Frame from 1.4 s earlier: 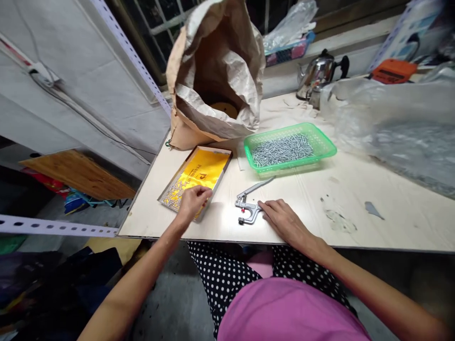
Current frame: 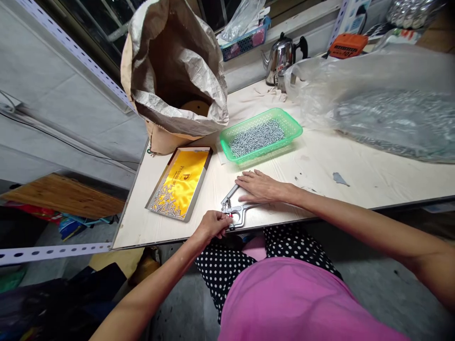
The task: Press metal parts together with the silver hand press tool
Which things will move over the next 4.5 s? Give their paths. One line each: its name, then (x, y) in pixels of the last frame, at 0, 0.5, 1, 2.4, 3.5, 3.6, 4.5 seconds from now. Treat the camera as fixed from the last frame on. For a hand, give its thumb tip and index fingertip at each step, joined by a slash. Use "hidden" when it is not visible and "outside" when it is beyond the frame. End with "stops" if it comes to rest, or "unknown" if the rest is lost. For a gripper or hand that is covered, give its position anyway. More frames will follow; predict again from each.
silver hand press tool: (237, 207) (239, 208) (237, 207) (249, 201) (234, 199) (233, 204) (232, 194)
left hand: (235, 220)/(230, 226) (239, 220)/(231, 225) (240, 219)/(231, 226) (250, 212)/(248, 188) (262, 216)/(257, 197) (270, 224)/(264, 203) (277, 226)/(269, 202)
right hand: (241, 200)/(236, 184) (247, 181)/(246, 184) (240, 186)/(240, 184) (256, 211)/(246, 187) (252, 189)/(253, 185) (253, 184)/(253, 183) (215, 216)/(219, 217)

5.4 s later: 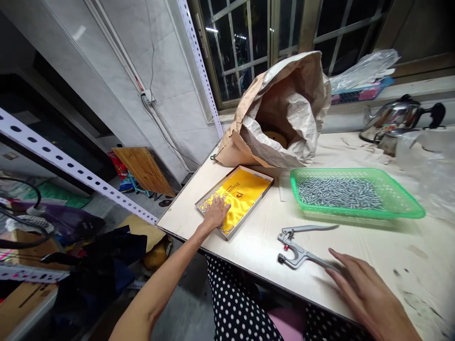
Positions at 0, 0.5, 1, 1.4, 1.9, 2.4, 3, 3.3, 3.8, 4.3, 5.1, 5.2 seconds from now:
silver hand press tool: (297, 248) (298, 248) (300, 246) (301, 245) (301, 244) (301, 245) (301, 255) (296, 259) (294, 258) (306, 259) (314, 259) (313, 259)
small metal pin: hidden hidden hidden hidden (292, 248) (290, 249) (292, 264) (290, 270) (288, 270) hidden hidden hidden
left hand: (227, 205)/(223, 200) (228, 202)/(227, 206) (230, 200)/(232, 204) (285, 242)/(280, 243) (293, 249)/(286, 254) (291, 249)/(285, 253) (301, 269)/(286, 267) (299, 275)/(285, 274) (296, 275)/(288, 275) (308, 274)/(309, 248) (317, 268)/(310, 257) (315, 268)/(312, 251)
right hand: (332, 276)/(329, 253) (344, 291)/(335, 274) unknown

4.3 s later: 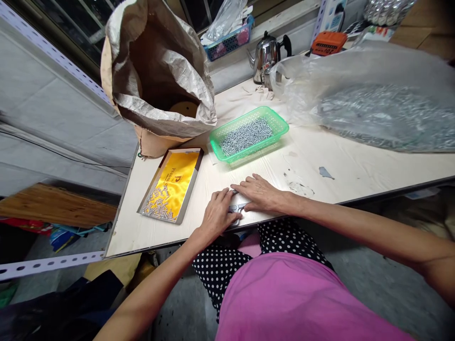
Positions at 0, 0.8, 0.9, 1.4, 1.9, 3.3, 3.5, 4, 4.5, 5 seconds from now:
silver hand press tool: (237, 203) (242, 199) (241, 199) (225, 203) (224, 198) (224, 209) stops
left hand: (238, 213)/(234, 194) (243, 205)/(239, 200) (242, 205)/(239, 195) (262, 224)/(254, 204) (236, 239)/(239, 238) (171, 220)/(176, 220) (172, 219)/(175, 220) (201, 207)/(203, 211) (221, 214)/(220, 219) (222, 219)/(219, 226)
right hand: (245, 208)/(232, 188) (246, 201)/(249, 200) (246, 203)/(248, 195) (240, 178)/(242, 179) (211, 220)/(214, 220) (238, 199)/(235, 199) (240, 199)/(238, 199) (239, 210)/(238, 207) stops

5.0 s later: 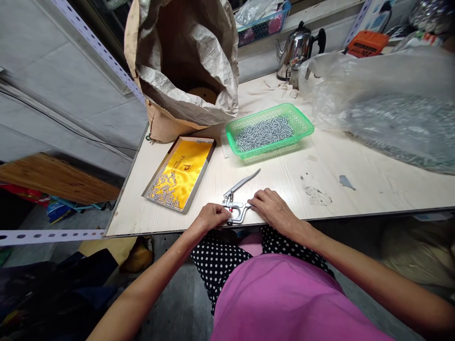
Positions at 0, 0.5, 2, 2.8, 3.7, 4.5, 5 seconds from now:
silver hand press tool: (238, 203) (239, 205) (250, 197) (237, 196) (232, 205) (233, 206) (230, 204)
left hand: (232, 214)/(228, 220) (233, 216)/(229, 221) (251, 205)/(248, 193) (253, 210)/(254, 197) (201, 211)/(204, 210) (222, 217)/(218, 220) (216, 130)/(216, 125)
right hand: (252, 206)/(249, 205) (254, 212)/(244, 183) (258, 203)/(257, 193) (254, 197)/(253, 186) (242, 194)/(240, 193) (246, 208)/(241, 204) (244, 202)/(239, 202)

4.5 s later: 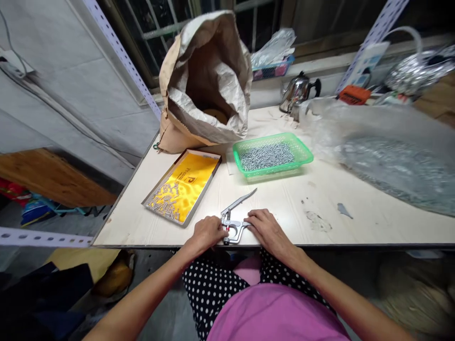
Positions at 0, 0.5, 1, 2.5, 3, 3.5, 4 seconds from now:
left hand: (225, 233)/(220, 236) (233, 148)/(232, 144) (177, 184)/(177, 188) (236, 227)/(227, 234) (234, 227)/(229, 233) (231, 232)/(228, 238) (233, 233)/(227, 238)
right hand: (249, 225)/(244, 221) (249, 220)/(244, 218) (248, 224)/(243, 216) (252, 220)/(249, 218) (252, 220)/(253, 221) (249, 229)/(248, 206) (251, 227)/(242, 197)

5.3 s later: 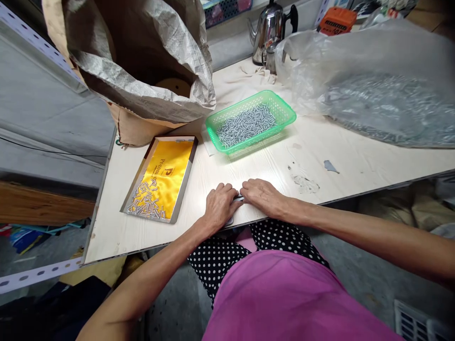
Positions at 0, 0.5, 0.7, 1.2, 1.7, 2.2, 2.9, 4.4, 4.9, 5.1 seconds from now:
silver hand press tool: (238, 198) (236, 198) (226, 199) (222, 199) (224, 210) (225, 207) (224, 209) (225, 206) stops
left hand: (242, 200)/(236, 199) (241, 209)/(236, 190) (252, 222)/(248, 202) (240, 219)/(237, 208) (209, 217)/(209, 219) (174, 134)/(173, 129) (159, 210)/(160, 211) (222, 218)/(217, 225) stops
right hand: (243, 197)/(245, 198) (244, 199)/(236, 183) (242, 187)/(238, 184) (232, 189)/(231, 187) (243, 210)/(233, 204) stops

